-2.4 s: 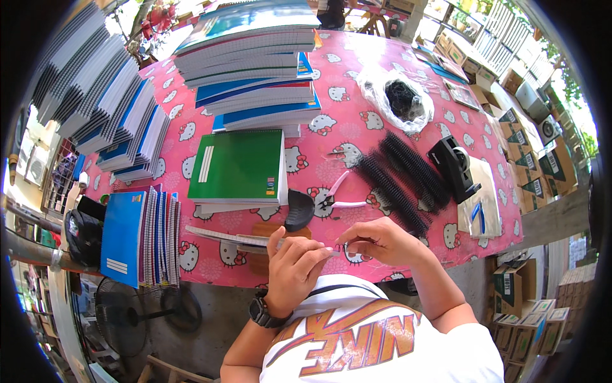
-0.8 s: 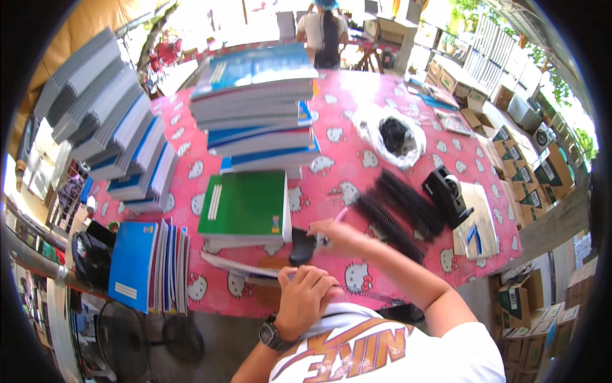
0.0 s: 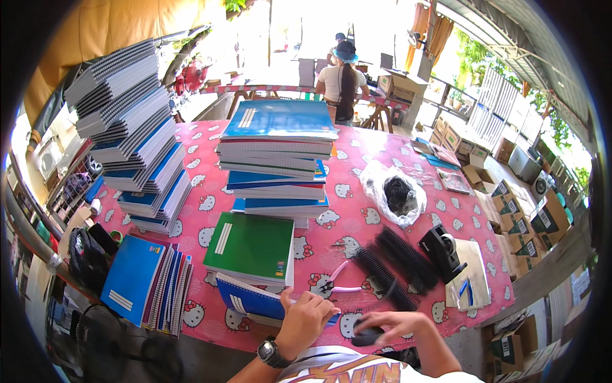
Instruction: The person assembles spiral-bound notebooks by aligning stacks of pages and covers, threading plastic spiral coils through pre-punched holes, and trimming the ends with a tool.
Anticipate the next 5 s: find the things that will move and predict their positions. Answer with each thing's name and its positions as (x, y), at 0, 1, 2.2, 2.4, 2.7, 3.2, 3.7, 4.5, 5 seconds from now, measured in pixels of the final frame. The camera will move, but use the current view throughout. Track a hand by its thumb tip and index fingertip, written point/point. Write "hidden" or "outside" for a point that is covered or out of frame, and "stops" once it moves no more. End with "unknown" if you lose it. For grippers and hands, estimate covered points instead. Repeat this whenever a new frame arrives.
black curved coil-spinning pad: (367, 333) (339, 318) (344, 299) (342, 299) (341, 300) (342, 299) stops
black spiral coil: hidden (382, 342) (382, 331) (378, 335) (378, 334) (378, 337) (377, 337) (377, 337) (381, 327)
left hand: (335, 312)/(333, 306) (315, 329)/(308, 320) (329, 329)/(329, 321) (330, 329)/(331, 321) (328, 331)/(330, 324) (328, 334)/(329, 326) (327, 334)/(329, 327) (327, 332)/(329, 324) (324, 328)/(330, 319)
right hand: (383, 344)/(360, 331) (368, 321)/(339, 316) (358, 313)/(343, 290) (354, 315)/(342, 290) stops

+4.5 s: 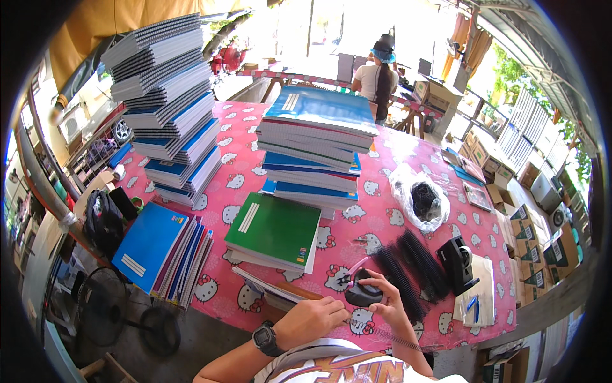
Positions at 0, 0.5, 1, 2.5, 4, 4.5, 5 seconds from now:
dark blue notebook: (277, 294) (278, 292) (279, 291) (271, 292) (293, 303) (285, 297) (294, 303)
black curved coil-spinning pad: (363, 290) (367, 292) (364, 298) (345, 301) (325, 283) (322, 295) (311, 289)
black spiral coil: (387, 335) (393, 326) (391, 325) (363, 325) (345, 317) (334, 310) (321, 308)
left hand: (341, 324)/(344, 316) (338, 320)/(346, 311) (341, 321)/(345, 310) (327, 318)/(329, 297) (295, 305)/(292, 295) (277, 292)/(263, 273) (260, 285)/(249, 276)
right hand: (369, 311)/(361, 282) (377, 309)/(361, 285) (389, 306)/(355, 292) (355, 307)/(342, 299) (327, 291)/(318, 280) (332, 304)/(309, 291) (316, 295)/(299, 285)

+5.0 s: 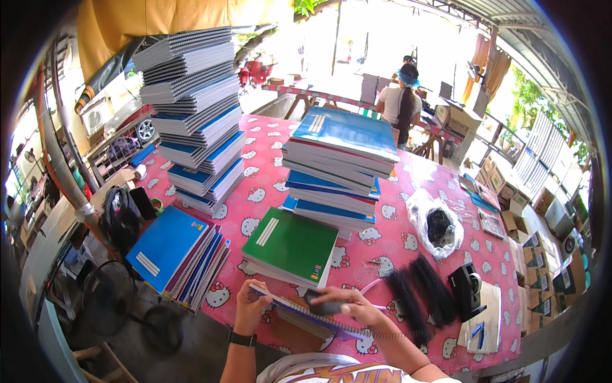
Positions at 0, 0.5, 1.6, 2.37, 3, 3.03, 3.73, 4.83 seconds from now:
dark blue notebook: (304, 316) (308, 315) (314, 320) (354, 319) (345, 337) (344, 338) (328, 337) (163, 249)
black curved coil-spinning pad: (323, 304) (312, 300) (290, 286) (351, 287) stops
black spiral coil: (330, 323) (332, 323) (322, 321) (361, 303) (346, 308) (346, 308) (342, 311) hidden
left hand: (273, 296)/(263, 286) (273, 294)/(262, 277) (262, 290)/(260, 276) (337, 299)/(340, 287) (342, 312)/(341, 304) (342, 314)/(341, 305) (342, 311)/(339, 306) (219, 238)/(202, 214)
right hand: (327, 310)/(311, 299) (315, 299)/(302, 290) (296, 291)/(287, 283) (355, 323)/(359, 295) (343, 320)/(350, 305) (343, 321)/(350, 306) (345, 318)/(349, 305) (383, 315)/(384, 305)

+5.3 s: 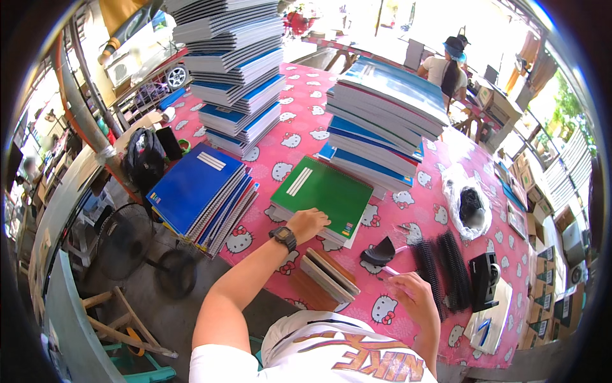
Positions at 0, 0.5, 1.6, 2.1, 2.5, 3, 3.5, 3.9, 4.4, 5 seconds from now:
green notebook: (322, 197) (360, 249) (351, 270) (357, 271) (360, 268) (335, 271) (331, 266) (339, 266) (343, 269) (341, 260)
black spiral coil: hidden hidden hidden hidden hidden hidden (426, 282) (428, 293) (417, 297) (408, 307)
left hand: (321, 230)/(328, 224) (348, 273)/(354, 249) (312, 247)/(310, 233) (314, 246)/(319, 227) (317, 244)/(321, 225) (299, 248)/(303, 232) (286, 216)/(292, 212) (302, 223)/(293, 209) (312, 223)/(304, 210) (386, 307)/(389, 285)
right hand: (391, 291)/(392, 280) (387, 276)/(386, 268) (364, 306)/(366, 299) (364, 307)/(365, 299) (359, 308)/(361, 300) (366, 310)/(366, 301) (423, 279)/(426, 280) (443, 277)/(445, 266) (418, 295)/(419, 278) (403, 310)/(405, 298)

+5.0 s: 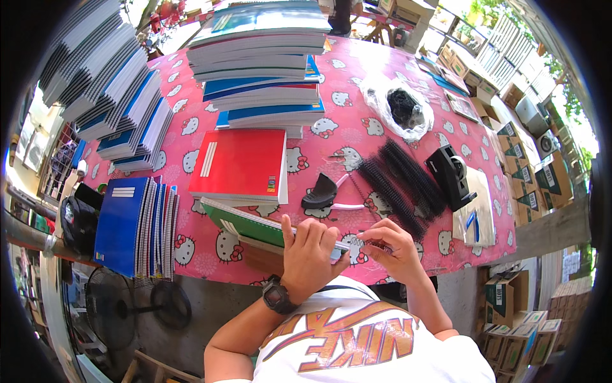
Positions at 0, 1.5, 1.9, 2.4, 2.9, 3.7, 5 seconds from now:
green notebook: (266, 230) (257, 232) (255, 232) (254, 233) (255, 232) (245, 237) (264, 246)
black curved coil-spinning pad: (319, 193) (317, 196) (347, 199) (354, 246) (354, 244) (346, 235) (292, 213)
black spiral coil: (368, 244) (371, 268) hidden hidden hidden (348, 266) (336, 259)
left hand: (346, 251)/(336, 228) (341, 264)/(339, 255) (338, 263)/(337, 253) (342, 266)/(335, 257) (338, 267)/(336, 253) (310, 258)/(300, 249) (282, 249)/(250, 206)
right hand: (364, 249)/(359, 236) (319, 213)/(325, 176) (360, 210)/(336, 194) (376, 249)/(338, 240) (380, 246)/(338, 241) (376, 260)/(339, 243) (304, 239)/(285, 216)

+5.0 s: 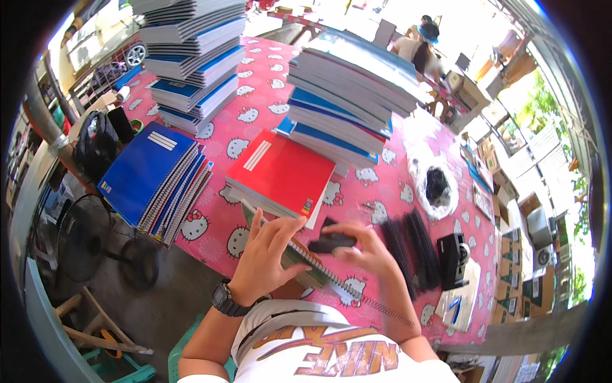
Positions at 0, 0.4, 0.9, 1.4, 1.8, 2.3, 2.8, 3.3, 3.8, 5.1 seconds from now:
green notebook: (295, 259) (294, 255) (298, 253) (307, 251) (298, 254) (323, 266) (332, 278) (157, 194) (135, 176) (142, 170)
black curved coil-spinning pad: (332, 240) (314, 235) (308, 218) (308, 211) (289, 209) (340, 229) stops
black spiral coil: (354, 293) (318, 268) (319, 259) (324, 249) (309, 255) (337, 254) (328, 244) (157, 165) hidden (162, 182)
left hand: (305, 267)/(302, 219) (266, 225)/(258, 194) (264, 218)/(258, 195) (260, 213)/(261, 196) (257, 213)/(261, 199) (287, 223)/(289, 209) (324, 248)/(321, 238) (68, 127)/(82, 137) (178, 174)/(169, 154) (168, 191)/(159, 176)
right hand: (335, 266)/(321, 240) (322, 248)/(315, 227) (314, 231)/(305, 217) (302, 225)/(297, 211) (294, 218)/(287, 206) (324, 224)/(326, 201) (324, 250)/(335, 240) (410, 249)/(420, 225) (374, 266)/(377, 252) (337, 257)/(335, 249)

